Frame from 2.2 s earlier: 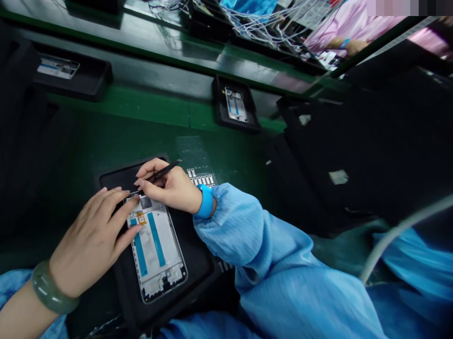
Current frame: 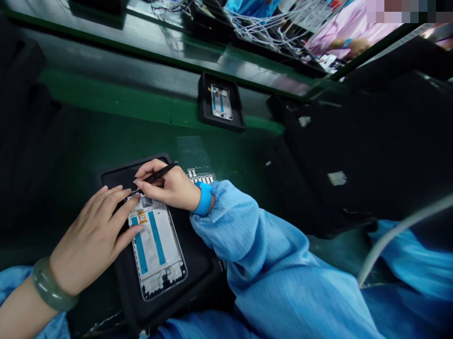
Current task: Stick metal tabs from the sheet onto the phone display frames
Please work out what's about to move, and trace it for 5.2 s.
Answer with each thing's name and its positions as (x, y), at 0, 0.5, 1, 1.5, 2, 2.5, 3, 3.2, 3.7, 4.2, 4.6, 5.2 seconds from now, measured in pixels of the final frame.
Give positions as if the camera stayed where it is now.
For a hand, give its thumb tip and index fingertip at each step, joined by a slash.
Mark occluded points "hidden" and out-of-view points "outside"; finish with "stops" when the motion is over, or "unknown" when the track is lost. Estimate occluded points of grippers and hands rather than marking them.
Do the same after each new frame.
black tweezers: (158, 175) (155, 180) (151, 178) (151, 177) (150, 177) (163, 153) (206, 87) hidden hidden hidden (234, 160) (220, 165)
black tray with phone display frame: (159, 243) (159, 243) (159, 243) (159, 243) (159, 243) (160, 245) (152, 127) (143, 77) (89, 71) stops
black tray with phone display frame: (221, 103) (221, 103) (221, 103) (221, 103) (221, 103) (221, 103) (221, 103) (221, 103) (204, 89) (163, 193) (155, 242) (155, 242)
left hand: (139, 226)/(139, 197) (139, 227)/(139, 198) (138, 227)/(137, 198) (139, 226)/(137, 198) (139, 225)/(139, 198) (139, 224)/(141, 198) (108, 199)/(108, 174) (117, 199)/(117, 178) (122, 204)/(124, 184) (111, 194)/(112, 170) (117, 194)/(116, 171) (196, 210)/(196, 188)
right hand: (136, 185)/(136, 177) (136, 187)/(134, 181) (133, 187)/(131, 181) (136, 183)/(134, 178) (135, 184)/(128, 174) (159, 155)/(152, 151) (203, 98)/(202, 99) (191, 86)/(191, 92) (198, 121)/(196, 112) (181, 249)/(169, 228) (228, 150)/(212, 170) (203, 164)/(210, 165)

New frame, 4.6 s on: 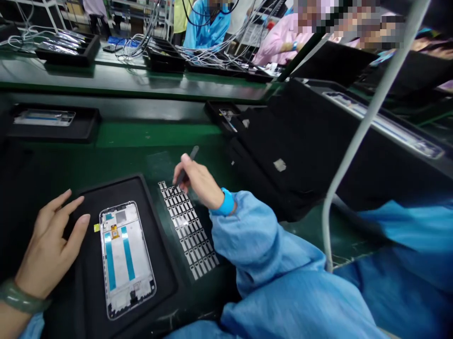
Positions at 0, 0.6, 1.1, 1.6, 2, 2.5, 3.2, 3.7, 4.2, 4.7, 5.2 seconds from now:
black tweezers: (185, 168) (184, 174) (181, 173) (181, 171) (185, 168) (168, 184) (134, 185) (132, 190) (131, 191) (129, 191) (133, 182)
small metal tab: (162, 186) (162, 186) (162, 186) (162, 186) (164, 183) (140, 200) (110, 204) (109, 209) (109, 209) (107, 209) hidden
left hand: (89, 219)/(86, 197) (169, 219)/(168, 199) (169, 218)/(168, 200) (169, 217)/(168, 200) (169, 217)/(168, 199) (143, 206)/(139, 212) (103, 216)/(108, 210) (105, 229)/(111, 218) (106, 230)/(111, 218) (107, 229)/(115, 214) (108, 229)/(116, 212)
right hand: (177, 161)/(172, 180) (168, 176)/(177, 176) (165, 176)/(173, 176) (165, 175)/(171, 175) (170, 170)/(176, 171) (143, 197)/(152, 187) (111, 194)/(123, 187) (109, 201)/(118, 194) (110, 201)/(117, 195) (110, 198)/(119, 193) (112, 191)/(117, 182)

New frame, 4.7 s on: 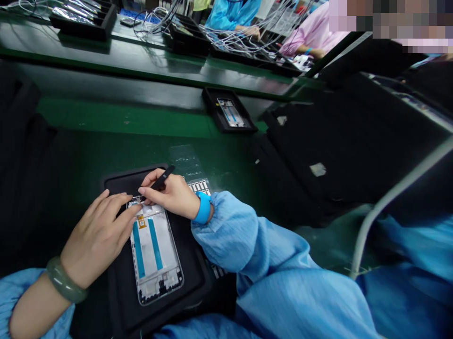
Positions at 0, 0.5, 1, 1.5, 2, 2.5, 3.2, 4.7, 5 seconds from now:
black tweezers: (157, 184) (162, 174) (157, 180) (157, 181) (151, 194) (158, 182) (147, 187) (155, 173) hidden
black tray with phone display frame: (155, 250) (155, 250) (155, 250) (155, 250) (155, 250) (155, 250) (155, 250) (155, 248) (149, 164)
left hand: (132, 219)/(140, 205) (133, 220)/(141, 203) (133, 220)/(142, 203) (132, 220)/(142, 203) (133, 220)/(140, 204) (137, 226)/(142, 204) (138, 227)/(141, 205) (141, 226)/(142, 205) (121, 208)/(119, 184)
right hand: (139, 189)/(145, 184) (140, 181)/(144, 173) (140, 186)/(141, 178) (141, 188)/(140, 180) (139, 195)/(133, 191) (140, 189)/(142, 183) (134, 193)/(132, 187) (161, 172)/(151, 165) (188, 127)/(187, 127)

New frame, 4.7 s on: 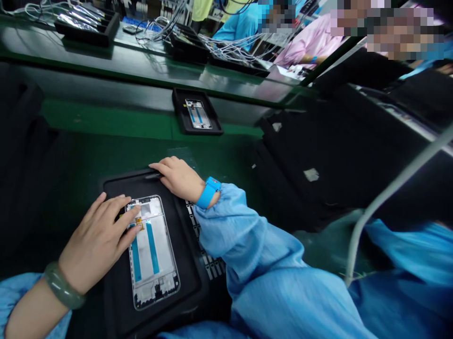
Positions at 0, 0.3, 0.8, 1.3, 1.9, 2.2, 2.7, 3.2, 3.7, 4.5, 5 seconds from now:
black tweezers: (154, 175) hidden hidden hidden (217, 174) (210, 173) (202, 173) stops
black tray with phone display frame: (152, 250) (148, 167) (87, 92) stops
black tray with phone display frame: (197, 113) (197, 113) (192, 110) (163, 135) (148, 248) (147, 243) stops
left hand: (138, 228)/(140, 207) (119, 209)/(118, 185) (118, 207)/(116, 187) (121, 200)/(117, 178) (113, 199)/(111, 175) (169, 229)/(173, 202) (199, 236)/(191, 211) (199, 236)/(189, 211) (198, 235)/(189, 213) stops
right hand: (160, 175)/(150, 167) (186, 131)/(185, 131) (200, 135)/(197, 126) (179, 160)/(176, 154) (215, 161)/(200, 180) (196, 171)/(203, 172) (188, 171)/(194, 174) (186, 172)/(192, 175) stops

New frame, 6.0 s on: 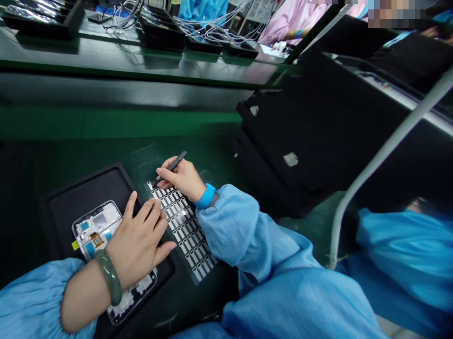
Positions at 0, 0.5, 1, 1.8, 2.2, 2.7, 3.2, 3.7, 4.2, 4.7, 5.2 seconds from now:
black tweezers: (170, 168) (158, 172) (103, 182) (105, 190) (106, 190) (103, 193) (101, 181) (100, 189) (93, 206) (98, 195) (85, 208)
small metal tab: (150, 186) (117, 200) (30, 223) (59, 217) (61, 217) (58, 219) hidden hidden hidden hidden hidden
left hand: (174, 238)/(167, 216) (129, 216)/(131, 203) (75, 236)/(71, 227) (90, 251)/(86, 229) (89, 248)/(93, 223) (90, 247)/(94, 222) (94, 245)/(93, 219) (93, 245)/(92, 218) (93, 248)/(91, 221) stops
right hand: (154, 169)/(162, 170) (142, 168)/(149, 168) (75, 190)/(93, 185) (81, 205)/(95, 195) (81, 206)/(95, 196) (80, 205)/(92, 196) (75, 194)/(87, 185) (83, 198)/(86, 192) (79, 209)/(78, 208) (77, 207)/(82, 202) (71, 213)/(75, 212)

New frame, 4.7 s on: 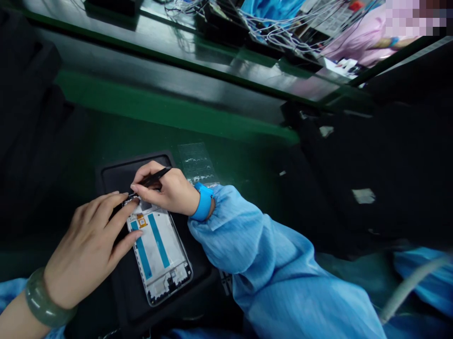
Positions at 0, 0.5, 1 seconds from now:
black tweezers: (151, 180) (139, 191) (140, 180)
right hand: (132, 187)/(135, 183) (127, 192)/(128, 191) (127, 187)/(126, 183)

